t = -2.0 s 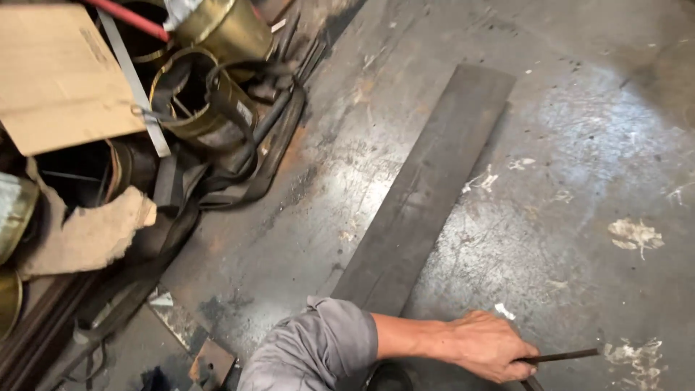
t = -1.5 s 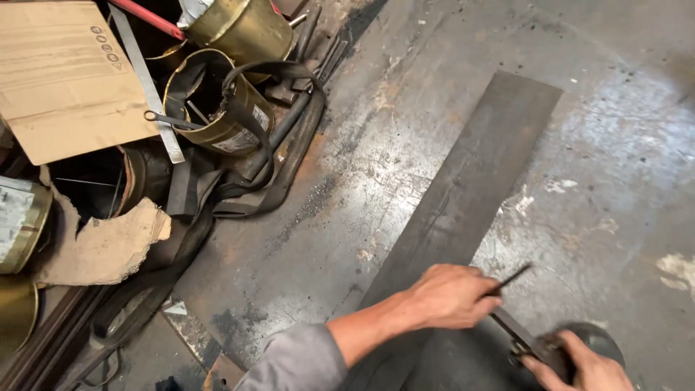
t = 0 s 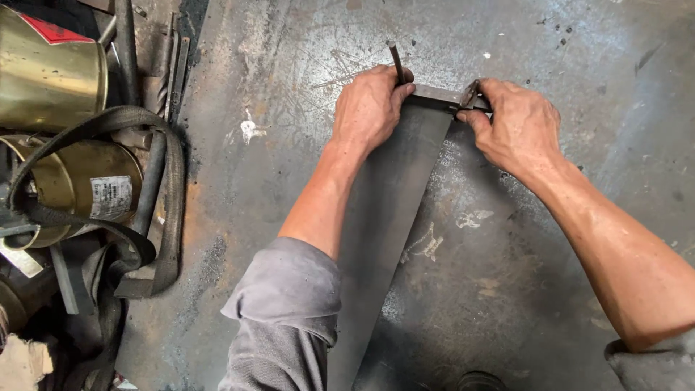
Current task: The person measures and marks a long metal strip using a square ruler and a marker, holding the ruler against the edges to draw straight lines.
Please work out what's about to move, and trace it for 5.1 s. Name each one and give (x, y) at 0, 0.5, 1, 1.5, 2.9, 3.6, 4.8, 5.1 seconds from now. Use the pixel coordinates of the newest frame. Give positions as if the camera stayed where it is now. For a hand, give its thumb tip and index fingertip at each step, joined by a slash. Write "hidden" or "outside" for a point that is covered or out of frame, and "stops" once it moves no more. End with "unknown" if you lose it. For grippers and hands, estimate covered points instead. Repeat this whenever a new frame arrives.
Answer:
metal marking gauge with rod and thumbscrew: (437, 97) (439, 103) (438, 129) (417, 182) (362, 244) (378, 209) (380, 203) (382, 199)
left hand: (410, 85)/(406, 80) (414, 95)/(410, 89) (410, 120)/(409, 110) (392, 180)/(391, 168) (343, 276)/(343, 247) (343, 208)/(357, 194) (345, 198)/(349, 176) (348, 196)/(349, 173)
right hand: (461, 116)/(481, 99) (463, 127)/(477, 113) (469, 149)/(474, 125) (451, 203)/(453, 175) (386, 299)/(381, 269) (407, 222)/(410, 204) (413, 223)/(417, 209) (416, 218)/(421, 204)

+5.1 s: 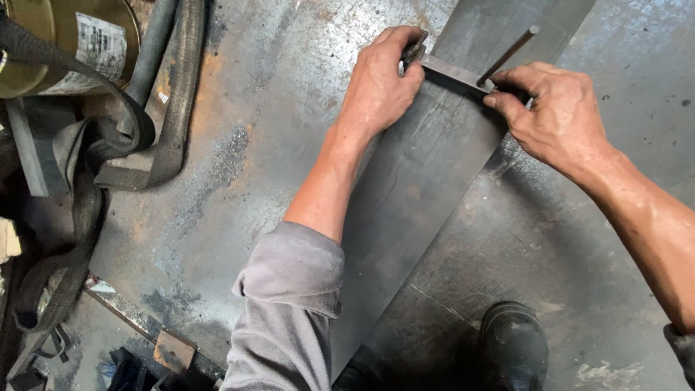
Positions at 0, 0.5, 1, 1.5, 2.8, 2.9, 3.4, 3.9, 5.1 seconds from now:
metal marking gauge with rod and thumbscrew: (453, 73) (452, 72) (453, 70) (452, 72) (355, 213) (359, 249) (368, 319) (319, 345) outside
left hand: (412, 64)/(416, 34) (411, 63)/(418, 33) (414, 61)/(420, 32) (411, 64)/(416, 35) (313, 221)/(308, 199) (321, 262)/(318, 242) (341, 333)/(339, 316) (276, 349)/(278, 326) (229, 378)/(230, 368)
right hand: (491, 100)/(497, 83) (489, 99)/(497, 81) (490, 97)/(497, 81) (487, 99)/(495, 82) (397, 197)/(401, 193) (391, 232)/(394, 229) (383, 308)/(398, 300) (360, 352)/(370, 333) outside

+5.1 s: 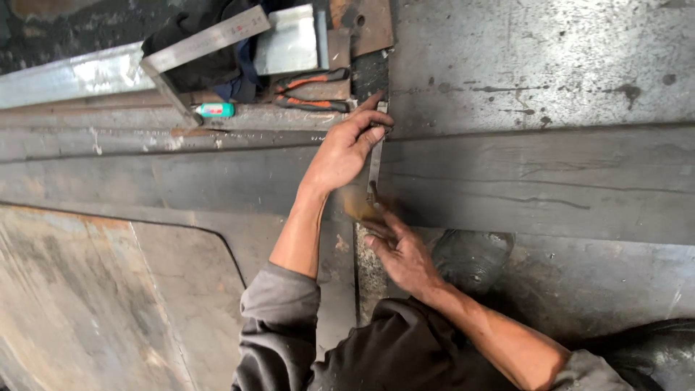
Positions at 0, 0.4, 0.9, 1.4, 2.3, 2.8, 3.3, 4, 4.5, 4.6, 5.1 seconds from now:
left hand: (380, 131)/(388, 121) (373, 120)/(380, 110) (368, 126)/(374, 117) (369, 132)/(374, 121) (359, 137)/(364, 128) (360, 133)/(365, 124) (367, 132)/(372, 123) (363, 135)/(368, 126) (365, 132)/(369, 123) stops
right hand: (368, 239)/(374, 199) (373, 234)/(379, 189) (379, 227)/(379, 191) (383, 221)/(377, 199) (379, 226)/(376, 199) (377, 228)/(376, 197) (380, 227)/(377, 200) (380, 223)/(378, 201) (383, 216)/(381, 199) (384, 214)/(381, 197) (379, 217)/(379, 193)

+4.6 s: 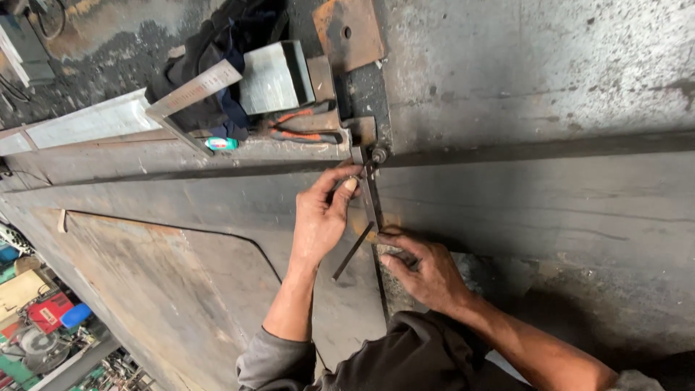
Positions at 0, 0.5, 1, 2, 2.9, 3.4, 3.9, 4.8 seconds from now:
metal marking gauge with rod and thumbscrew: (368, 193) (364, 198) (348, 198) (379, 234) (379, 231) (381, 231) (428, 212) (478, 186)
left hand: (352, 181)/(357, 169) (349, 180)/(353, 167) (325, 181)/(329, 165) (382, 263)/(374, 264) (387, 259)/(378, 260) (390, 260)/(376, 253) (397, 236)/(403, 221) (338, 250)/(342, 228)
right hand: (383, 261)/(381, 238) (378, 266)/(378, 235) (381, 252)/(380, 234) (379, 195)/(367, 192) (384, 190)/(367, 188) (382, 198)/(370, 190) (459, 180)/(473, 165) (516, 156)/(526, 143)

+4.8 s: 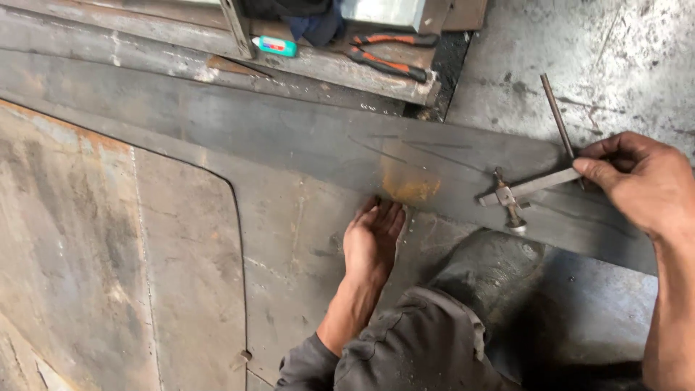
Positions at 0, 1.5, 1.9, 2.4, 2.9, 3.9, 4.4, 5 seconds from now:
metal marking gauge with rod and thumbscrew: (538, 185) (611, 175) (560, 181) (632, 204) outside outside outside outside
pliers with orange and black handles: (383, 53) (574, 226) outside outside (689, 317) outside outside outside
left hand: (374, 212)/(375, 195) (552, 256)/(576, 242) (550, 201)/(526, 166) (626, 181)/(625, 187) (689, 194)/outside outside outside outside
right hand: (583, 166)/(591, 159) (590, 269)/(559, 248) outside outside outside/(681, 334) outside outside/(694, 345) outside

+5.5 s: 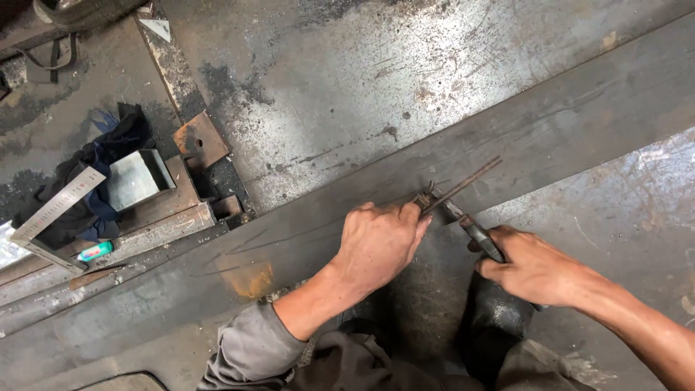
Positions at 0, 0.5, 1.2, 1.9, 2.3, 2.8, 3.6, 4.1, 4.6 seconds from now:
metal marking gauge with rod and thumbscrew: (428, 202) (427, 199) (398, 199) (428, 240) (437, 224) (386, 246) (319, 196) (350, 220) (411, 203)
pliers with orange and black handles: (474, 230) (469, 225) (538, 245) (528, 242) (528, 242) (528, 242) hidden hidden hidden
left hand: (429, 222)/(406, 224) (426, 208)/(410, 208) (375, 176)/(384, 188) (422, 215)/(411, 226) (411, 205)/(414, 191) (354, 224)/(356, 201) (290, 182)/(295, 172) (317, 189)/(332, 176) (173, 181)/(181, 163)
right hand: (480, 265)/(490, 246) (471, 251)/(476, 224) (522, 268)/(543, 254) (441, 259)/(441, 243) (452, 249)/(457, 235) (401, 270)/(410, 250) (338, 217)/(349, 209) (378, 247)/(385, 232) (400, 246)/(414, 239)

